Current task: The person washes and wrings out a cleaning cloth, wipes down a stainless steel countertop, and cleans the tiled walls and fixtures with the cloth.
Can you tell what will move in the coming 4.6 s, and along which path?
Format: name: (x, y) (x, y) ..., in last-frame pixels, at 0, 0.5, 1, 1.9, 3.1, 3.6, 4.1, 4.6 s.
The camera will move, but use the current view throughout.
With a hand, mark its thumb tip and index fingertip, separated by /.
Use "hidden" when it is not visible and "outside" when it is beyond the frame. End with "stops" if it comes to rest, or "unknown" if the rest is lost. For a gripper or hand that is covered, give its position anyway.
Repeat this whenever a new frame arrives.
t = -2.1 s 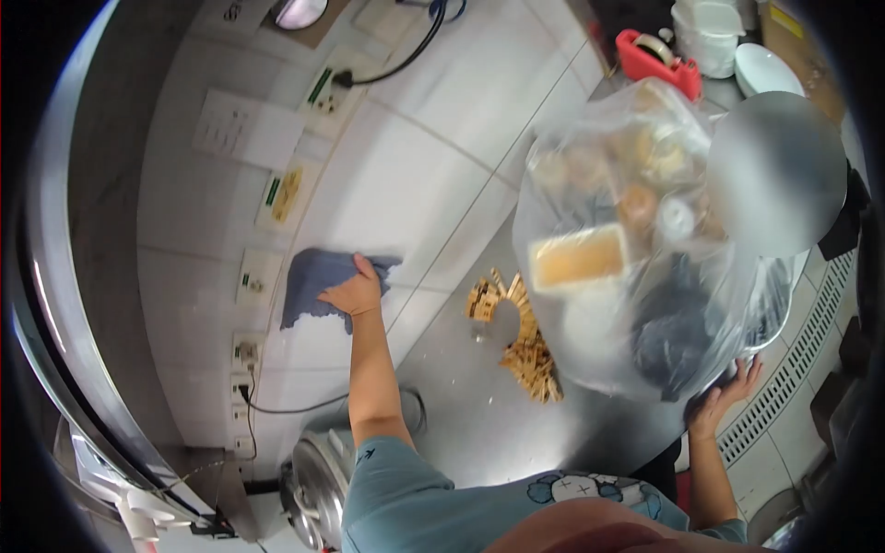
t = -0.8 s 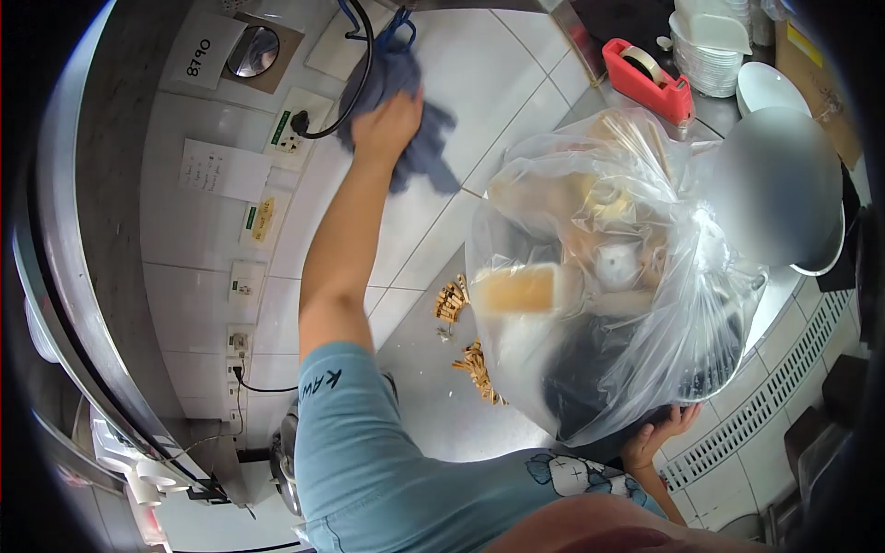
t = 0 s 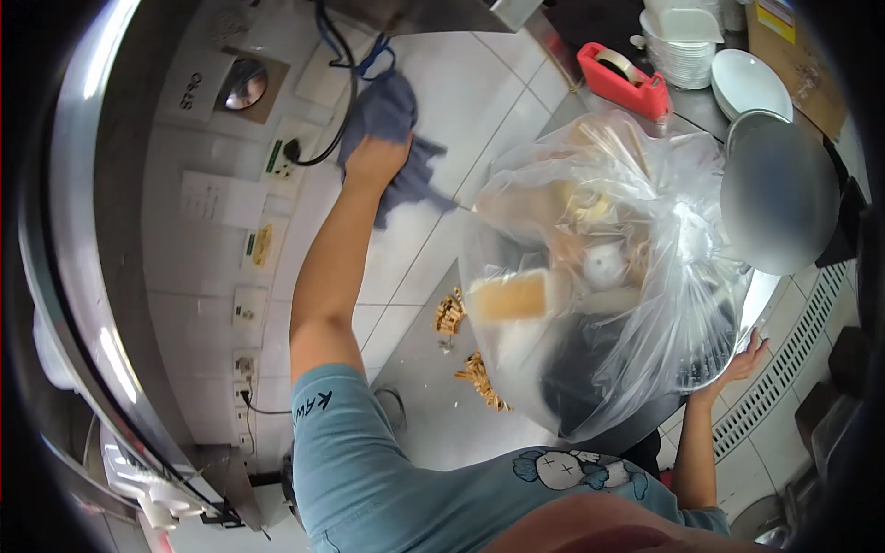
blue-gray cleaning cloth: (391, 138) (529, 92) (500, 135) (442, 86) (351, 193) (231, 361) (213, 268) (211, 352)
left hand: (407, 136)/(400, 127) (532, 98)/(531, 93) (503, 159)/(519, 152) (437, 70)/(430, 56) (361, 203)/(350, 191) (218, 348)/(208, 345) (199, 233)/(195, 232) (186, 359)/(199, 355)
right hand: (727, 334)/(758, 331) (722, 331)/(755, 329) (709, 344)/(735, 326) (713, 338)/(735, 327) (708, 340)/(739, 329) (709, 344)/(743, 331) (719, 334)/(751, 331) (730, 333)/(757, 325)

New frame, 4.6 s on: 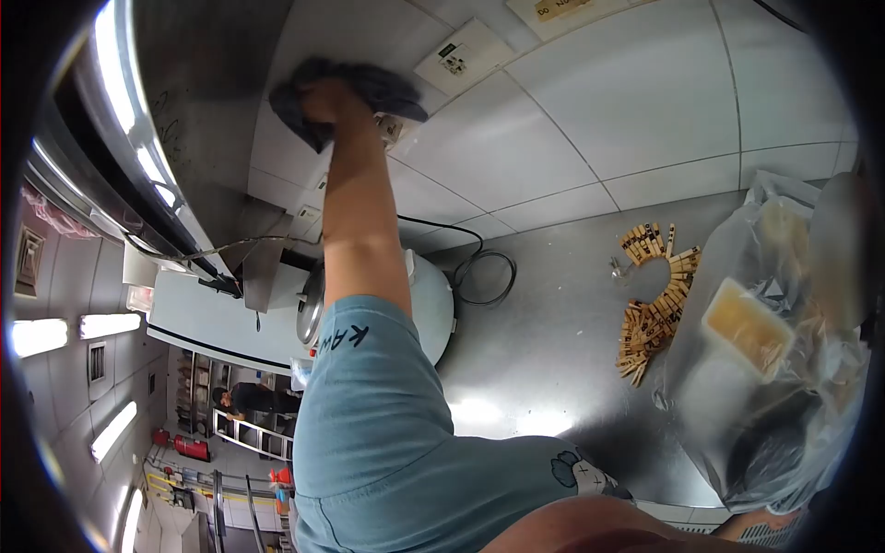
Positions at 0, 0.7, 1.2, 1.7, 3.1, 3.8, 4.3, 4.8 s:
blue-gray cleaning cloth: (343, 94) outside outside (518, 77) (461, 77) (483, 142) (457, 114) (470, 106)
left hand: (302, 86)/(322, 91) outside outside (556, 83)/(537, 85) (472, 59)/(458, 35) (477, 124)/(468, 118) (420, 68)/(415, 65) (426, 75)/(420, 59)

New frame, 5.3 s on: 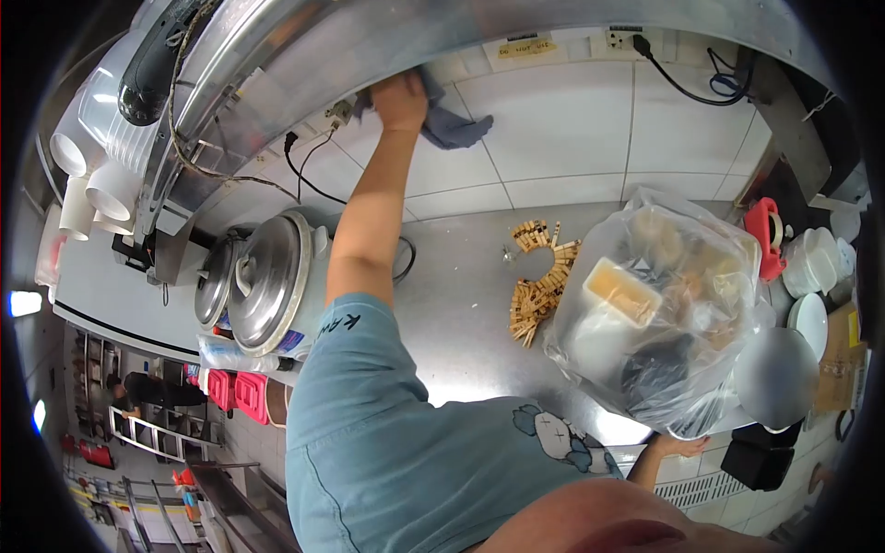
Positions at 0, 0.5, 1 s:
blue-gray cleaning cloth: (431, 111) (402, 127) (438, 134)
left hand: (410, 72)/(410, 57) (376, 86)/(372, 71) (424, 113)/(418, 105)

